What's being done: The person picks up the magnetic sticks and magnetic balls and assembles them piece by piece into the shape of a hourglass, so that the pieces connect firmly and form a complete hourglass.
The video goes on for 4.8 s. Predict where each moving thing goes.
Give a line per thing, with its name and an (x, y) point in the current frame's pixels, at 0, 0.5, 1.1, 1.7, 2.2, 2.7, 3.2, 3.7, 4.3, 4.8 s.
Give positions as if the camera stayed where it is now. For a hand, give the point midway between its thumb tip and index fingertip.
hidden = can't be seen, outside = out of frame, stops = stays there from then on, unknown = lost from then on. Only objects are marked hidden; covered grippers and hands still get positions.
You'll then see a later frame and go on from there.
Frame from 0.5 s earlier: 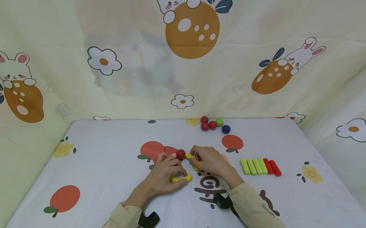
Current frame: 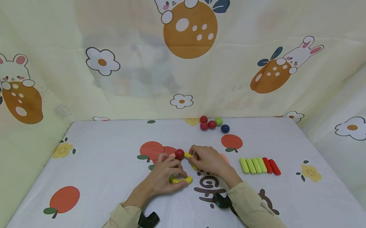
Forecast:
blue magnetic ball: (225, 129) (225, 129) (225, 129) hidden hidden (225, 128) (225, 129) (225, 130) (223, 134) (219, 138)
left hand: (193, 178) (193, 178) (192, 178) (177, 153) (179, 154) (179, 153) (180, 154) (190, 169) (193, 178) (193, 180)
right hand: (194, 156) (194, 157) (202, 147) (219, 130) (227, 127) (228, 127) (228, 128) (228, 129) (226, 131) (221, 135)

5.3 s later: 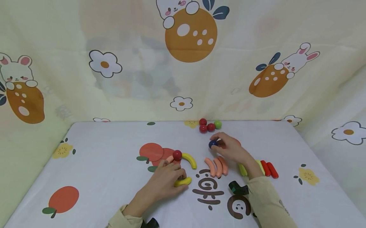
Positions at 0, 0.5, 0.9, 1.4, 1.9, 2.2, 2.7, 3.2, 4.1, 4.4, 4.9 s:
blue magnetic ball: (213, 145) (206, 151) (200, 158) (194, 163) (190, 167) (188, 171) (187, 172) (192, 172) stops
yellow curved magnetic stick: (182, 182) (182, 181) (180, 181) (179, 180) (178, 180) (176, 180) (176, 180) (176, 182) (177, 184) (178, 182) (179, 175)
left hand: (192, 181) (191, 180) (189, 180) (188, 180) (187, 179) (186, 179) (185, 179) (185, 182) (185, 184) (186, 183) (179, 156)
right hand: (216, 143) (209, 150) (203, 156) (199, 161) (194, 165) (192, 168) (191, 167) (194, 157) stops

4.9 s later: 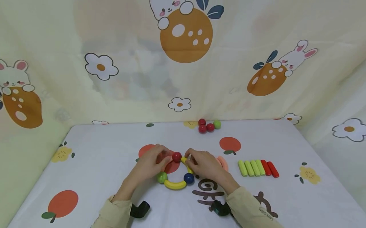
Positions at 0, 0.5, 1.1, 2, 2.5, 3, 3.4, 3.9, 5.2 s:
yellow curved magnetic stick: (188, 165) (186, 156) stops
pink curved magnetic stick: (165, 163) (165, 163) (166, 157) stops
red straight magnetic stick: (273, 169) (273, 169) (273, 169) (273, 169) (273, 169) (273, 169) (272, 168) (272, 165) (246, 150)
left hand: (178, 158) (177, 157) (178, 153) (178, 150) (177, 151) (176, 151) (177, 151) (177, 151) (166, 140)
right hand: (191, 159) (202, 150) (226, 146) (257, 146) (269, 154) (273, 164) (271, 163) (271, 159) (248, 147)

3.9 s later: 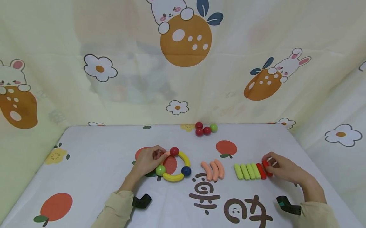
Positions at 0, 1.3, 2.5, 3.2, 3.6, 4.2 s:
red straight magnetic stick: (267, 168) (242, 154) (207, 162) (196, 163) (192, 163) (188, 163)
left hand: (174, 154) (164, 142) (172, 152) stops
right hand: (266, 163) (244, 150) (212, 159) (202, 160) (198, 160) (194, 161)

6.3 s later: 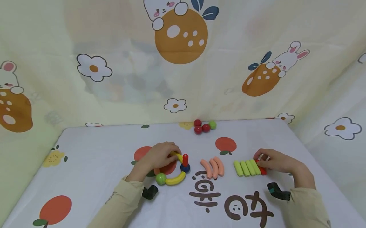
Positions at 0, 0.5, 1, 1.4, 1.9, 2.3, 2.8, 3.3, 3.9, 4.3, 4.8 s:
blue magnetic ball: (185, 168) (176, 158) (175, 158) stops
yellow curved magnetic stick: (176, 181) (180, 171) (180, 171) (182, 166) (184, 164) stops
yellow curved magnetic stick: (179, 156) (165, 156) (165, 157) (162, 160) (162, 161) (162, 161) (162, 163) (162, 162) (162, 162) (162, 162) hidden
pink curved magnetic stick: (157, 168) (155, 179) (157, 180) (164, 185) (170, 185) stops
green magnetic ball: (161, 179) (169, 183) (171, 183) (179, 180) (184, 178) stops
red straight magnetic stick: (185, 160) (173, 152) (172, 152) (169, 151) (170, 151) (171, 151) (172, 149) stops
red straight magnetic stick: (261, 168) (262, 166) (262, 164) (261, 161) (252, 152) (243, 151) (228, 152) (216, 154) (206, 155) (198, 158) (190, 164)
left hand: (186, 156) (171, 155) (175, 155) (171, 157) (173, 158) (176, 155) (181, 151) (180, 151) (175, 155) (175, 155) unknown
right hand: (259, 161) (259, 160) (261, 158) (260, 155) (253, 147) (244, 146) (230, 147) (219, 150) (210, 152) (204, 155) (196, 160)

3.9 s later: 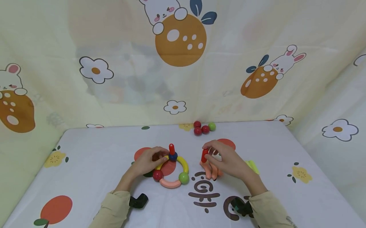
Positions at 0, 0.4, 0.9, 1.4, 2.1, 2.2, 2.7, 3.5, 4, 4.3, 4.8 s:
blue magnetic ball: (173, 157) (173, 157) (173, 157) (173, 157) (172, 157) (172, 157) (165, 159) (161, 161) stops
yellow curved magnetic stick: (184, 164) (184, 164) (184, 164) (184, 164) (183, 162) (182, 162) (177, 158) (174, 158) (175, 158) (174, 157) (172, 155)
yellow curved magnetic stick: (162, 163) (162, 162) hidden hidden (162, 163) (161, 164) (157, 172) stops
pink curved magnetic stick: (170, 185) (170, 185) (170, 185) (170, 185) (170, 185) (170, 185) (179, 184) (181, 182) (181, 181) (181, 181) (182, 176)
red magnetic ball: (158, 175) (158, 175) (158, 175) (158, 175) (158, 176) (158, 177) (163, 183) (166, 185) (166, 185) (166, 185) (168, 181)
green magnetic ball: (184, 178) (184, 178) (184, 178) (184, 178) (184, 178) (184, 179) (186, 171) (184, 167) (185, 167) (185, 167) (183, 162)
red straight magnetic stick: (172, 149) (172, 149) (172, 149) (172, 149) (171, 149) (170, 150) (163, 153) (158, 154) stops
red straight magnetic stick: (205, 156) (197, 158) (190, 164) (185, 170) (185, 170) (185, 170) (186, 162) (184, 159) (184, 159) (185, 158) (182, 153)
right hand: (209, 153) (203, 155) (195, 161) (190, 167) (195, 161) (199, 158) (229, 143) (252, 155) (253, 157) (254, 158) (253, 163)

